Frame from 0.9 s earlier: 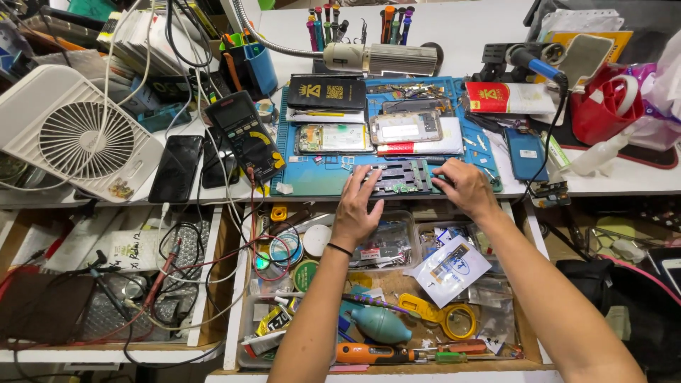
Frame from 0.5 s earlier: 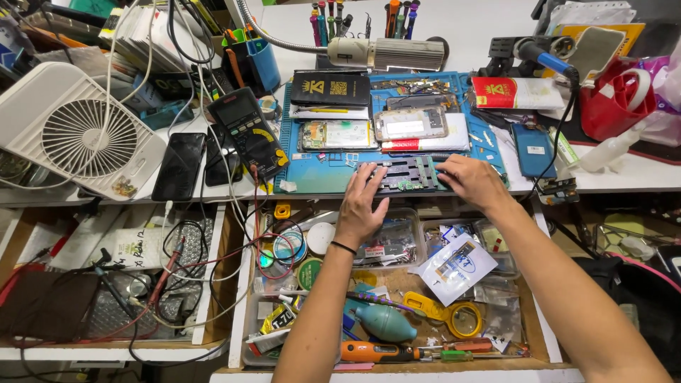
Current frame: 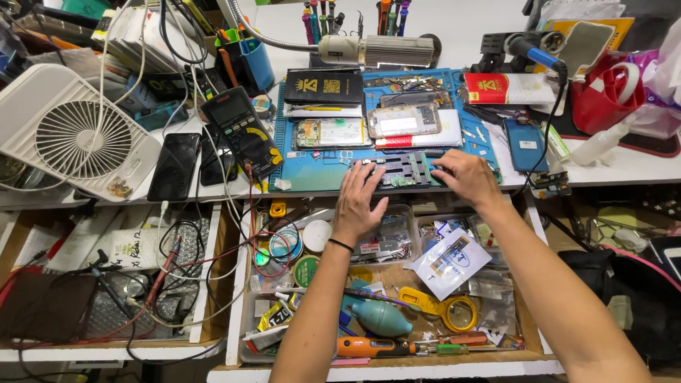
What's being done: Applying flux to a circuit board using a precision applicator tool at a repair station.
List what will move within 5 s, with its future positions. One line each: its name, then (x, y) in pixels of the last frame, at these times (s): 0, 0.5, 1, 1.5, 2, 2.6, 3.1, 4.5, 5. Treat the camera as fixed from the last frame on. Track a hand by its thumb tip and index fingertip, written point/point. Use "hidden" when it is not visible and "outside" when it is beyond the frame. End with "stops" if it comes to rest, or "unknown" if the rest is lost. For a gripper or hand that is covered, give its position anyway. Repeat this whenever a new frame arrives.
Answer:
left hand: (387, 198)/(385, 167) (383, 197)/(382, 166) (382, 198)/(382, 165) (383, 198)/(381, 165) (383, 198)/(381, 166) (383, 199)/(381, 166) (385, 198)/(383, 167) (397, 187)/(399, 177) (377, 184)/(376, 163)
right hand: (432, 173)/(432, 166) (434, 171)/(434, 163) (437, 168)/(434, 163) (433, 171)/(432, 165) (434, 172)/(435, 166) (433, 172)/(434, 166) (435, 171)/(431, 164) (432, 170)/(434, 164) (450, 157)/(449, 138)

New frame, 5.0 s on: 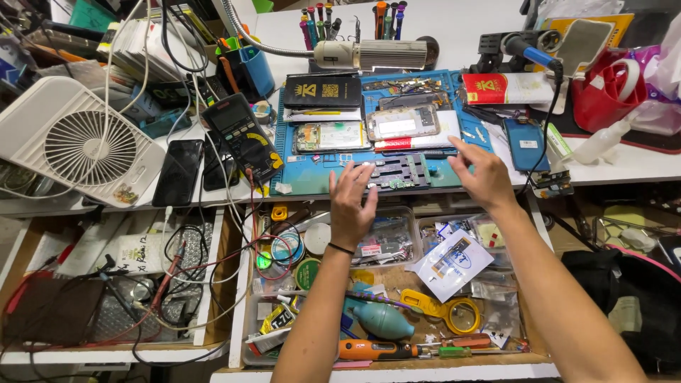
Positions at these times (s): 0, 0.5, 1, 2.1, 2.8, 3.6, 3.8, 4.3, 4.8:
left hand: (376, 187)/(375, 167) (495, 269)/(500, 226) (365, 203)/(333, 178) (467, 248)/(441, 198) (277, 259)/(299, 230) (166, 292)/(185, 280) (175, 296)/(200, 291) (241, 253)/(253, 252) (395, 254)/(391, 258)
right hand: (449, 159)/(447, 140) (488, 187)/(458, 158) (463, 195)/(433, 195) (452, 211)/(427, 184) (511, 195)/(459, 199) (493, 190)/(452, 198) (481, 189)/(447, 198) (481, 186)/(470, 180) (520, 187)/(482, 191)

